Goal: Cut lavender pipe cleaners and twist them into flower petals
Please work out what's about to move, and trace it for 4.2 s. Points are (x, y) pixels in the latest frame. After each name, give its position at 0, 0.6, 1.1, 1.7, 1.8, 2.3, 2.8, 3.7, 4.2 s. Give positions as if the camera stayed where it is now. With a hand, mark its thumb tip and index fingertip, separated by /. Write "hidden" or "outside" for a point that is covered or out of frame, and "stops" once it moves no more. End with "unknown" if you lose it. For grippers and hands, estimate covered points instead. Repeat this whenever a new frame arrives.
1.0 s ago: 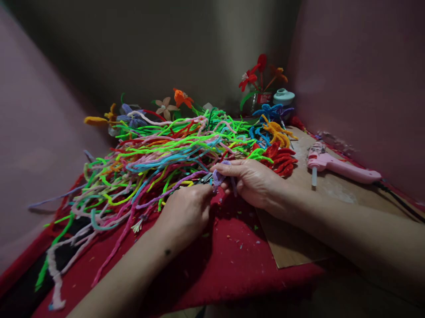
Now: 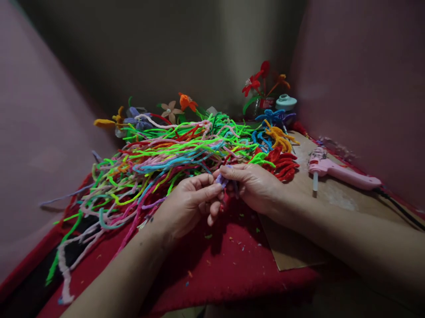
lavender pipe cleaner petal: (224, 177) (211, 166) (209, 166) (217, 170) (217, 168) (215, 165) (218, 166) (212, 178) (213, 188)
left hand: (225, 187)/(225, 189) (208, 177)/(209, 178) (214, 179)/(211, 180) (218, 182)/(219, 178) (218, 181)/(221, 177) (216, 176)/(220, 174) (219, 177)/(220, 177) (214, 173)/(216, 169) (211, 185)/(213, 191)
right hand: (218, 171)/(218, 179) (215, 178)/(215, 184) (217, 168)/(223, 170) (216, 178)/(219, 184) (214, 178)/(217, 185) (215, 172)/(218, 181) (217, 169)/(218, 175) (209, 184)/(214, 189) (210, 197)/(213, 199)

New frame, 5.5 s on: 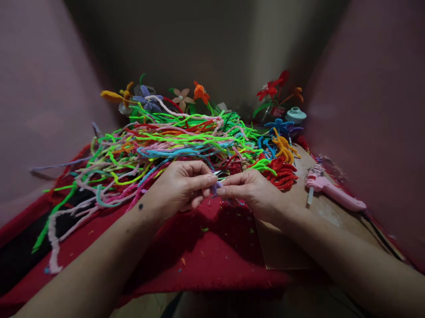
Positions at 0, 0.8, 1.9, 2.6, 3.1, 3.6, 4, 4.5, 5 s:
lavender pipe cleaner petal: (216, 186) (219, 184) (220, 185) (225, 171) (228, 172) (223, 170) (226, 169) (230, 172) (237, 174)
left hand: (221, 178)/(212, 187) (222, 174)/(214, 186) (220, 178)/(221, 179) (226, 183)/(219, 188) (223, 182)/(218, 190) (225, 178)/(221, 182) (223, 178)/(222, 181) (225, 180)/(225, 185) (227, 184)/(231, 187)
right hand: (216, 193)/(217, 201) (214, 189)/(217, 204) (214, 193)/(224, 205) (221, 180)/(220, 186) (220, 180)/(224, 189) (220, 178)/(228, 177) (225, 177)/(225, 185) (230, 183)/(231, 187) (231, 185)/(231, 183)

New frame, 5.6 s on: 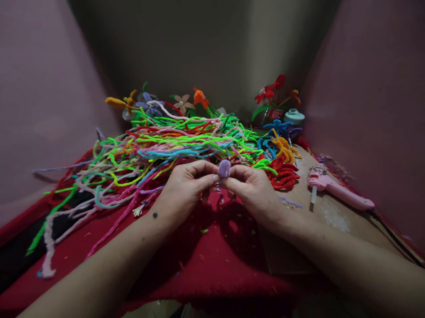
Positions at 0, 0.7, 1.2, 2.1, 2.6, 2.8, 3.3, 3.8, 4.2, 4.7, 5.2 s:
lavender pipe cleaner petal: (224, 170) (211, 177) (213, 176) (215, 187) (209, 182) (211, 184) (215, 184) (213, 190) (215, 190) (223, 171) (221, 171)
left hand: (223, 177)/(224, 178) (224, 180)/(220, 187) (223, 179)/(218, 188) (219, 174)/(212, 181) (221, 187)/(217, 192) (224, 188)/(214, 198) (216, 173)/(213, 177) (217, 177)/(210, 182) (215, 176)/(211, 181) (223, 187)/(209, 198) (220, 175)/(217, 179)
right hand: (224, 180)/(222, 186) (217, 194)/(213, 198) (215, 193)/(216, 200) (209, 194)/(220, 206) (209, 199)/(216, 211) (209, 201)/(216, 213) (214, 197)/(223, 207) (212, 202)/(221, 212) (213, 201)/(222, 210) (218, 180)/(222, 192) (218, 184)/(218, 193)

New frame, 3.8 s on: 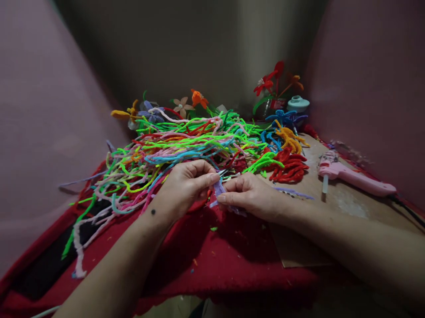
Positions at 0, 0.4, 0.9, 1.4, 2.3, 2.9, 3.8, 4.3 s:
lavender pipe cleaner petal: (218, 189) (220, 189) (226, 169) (224, 169) (222, 176) (223, 173) (236, 164) (236, 163)
left hand: (221, 176)/(214, 181) (219, 175)/(215, 180) (228, 185)/(215, 197) (224, 173)/(222, 177) (223, 179)/(221, 181) (223, 170)/(220, 178) (236, 182)/(228, 191) (234, 176)/(229, 176)
right hand: (218, 201)/(228, 209) (219, 199)/(229, 207) (222, 178)/(227, 190) (222, 182)/(223, 191) (228, 190)/(227, 195) (222, 183)/(228, 187) (227, 171)/(229, 175) (230, 170)/(230, 171)

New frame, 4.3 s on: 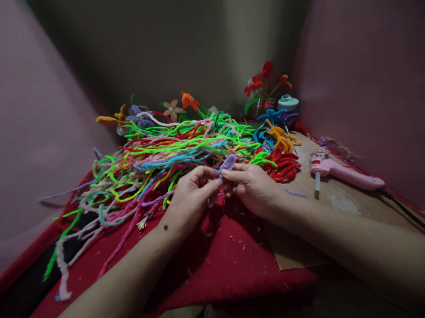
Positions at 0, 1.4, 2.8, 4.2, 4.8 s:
lavender pipe cleaner petal: (227, 165) (228, 168) (224, 175) hidden (265, 187)
left hand: (226, 179)/(221, 179) (221, 185)/(217, 193) (219, 181)/(219, 192) unknown
right hand: (221, 174)/(222, 175) (219, 177)/(223, 185) (218, 175)/(217, 183) (245, 181)/(230, 185) (185, 277)/(190, 270)

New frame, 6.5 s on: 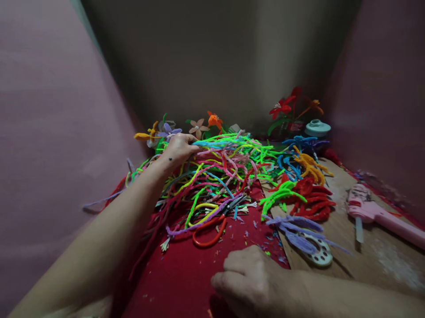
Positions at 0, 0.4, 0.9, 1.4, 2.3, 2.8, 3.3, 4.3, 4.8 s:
pile of multicolored pipe cleaners: (203, 172) (202, 176) (184, 182) (184, 182) (189, 183) (189, 182) (191, 184) stops
left hand: (203, 148)/(202, 147) (199, 151)/(196, 138) (211, 184)/(210, 169) (214, 204)/(215, 204) (181, 182)/(177, 168) (193, 190)/(192, 186) (190, 197)/(192, 194) (137, 181)/(134, 177) (147, 179)/(146, 177)
right hand: (224, 287)/(221, 294) (220, 298)/(216, 302) (211, 170)/(204, 157) (212, 190)/(206, 181) (221, 197)/(203, 188) (211, 171)/(200, 168) (215, 164)/(208, 153) (211, 174)/(212, 171) (211, 174)/(212, 170)

